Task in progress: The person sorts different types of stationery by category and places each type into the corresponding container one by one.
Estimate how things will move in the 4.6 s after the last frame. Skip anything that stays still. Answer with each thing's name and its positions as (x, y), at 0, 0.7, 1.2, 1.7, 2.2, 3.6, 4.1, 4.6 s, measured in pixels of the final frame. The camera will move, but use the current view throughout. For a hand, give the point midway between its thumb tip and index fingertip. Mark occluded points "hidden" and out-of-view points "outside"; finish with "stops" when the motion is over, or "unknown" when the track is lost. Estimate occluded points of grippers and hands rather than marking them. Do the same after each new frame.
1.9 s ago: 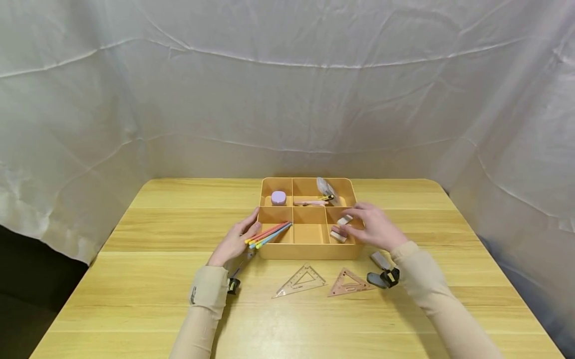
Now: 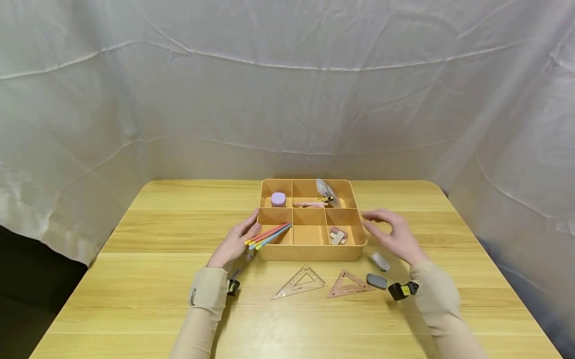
light grey eraser: (380, 261) (380, 261) (380, 262) (380, 263) (380, 262) (382, 238) (361, 226) (348, 227)
right hand: (365, 222) (377, 258) (380, 262) (378, 263) (378, 262) (382, 236) (362, 226) (346, 227)

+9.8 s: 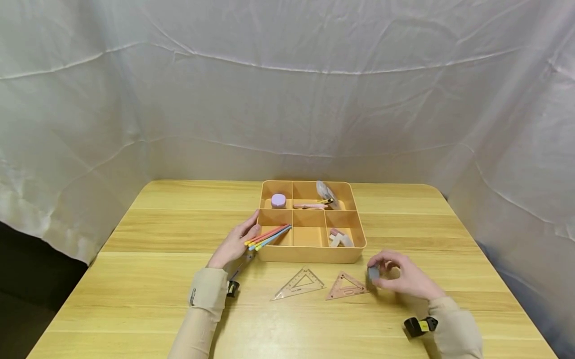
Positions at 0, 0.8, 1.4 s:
dark grey eraser: (373, 274) (347, 229) (338, 233)
right hand: (372, 273) (346, 228) (337, 235)

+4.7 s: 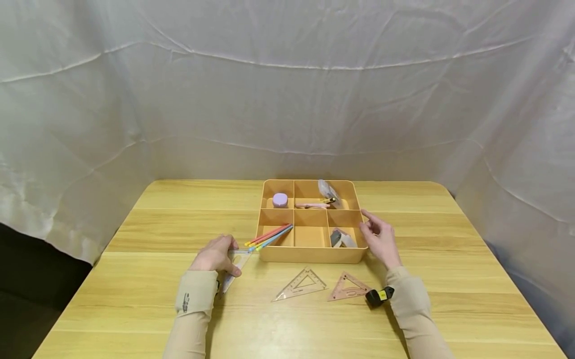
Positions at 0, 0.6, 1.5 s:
clear bluish set square: (237, 262) (234, 251) (299, 219)
left hand: (240, 263) (238, 250) (297, 213)

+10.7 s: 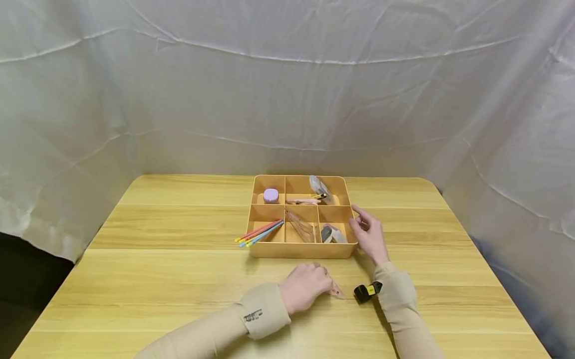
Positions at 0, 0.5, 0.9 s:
pink set square: (326, 284) (317, 246) (309, 219)
left hand: (327, 290) (327, 254) (316, 220)

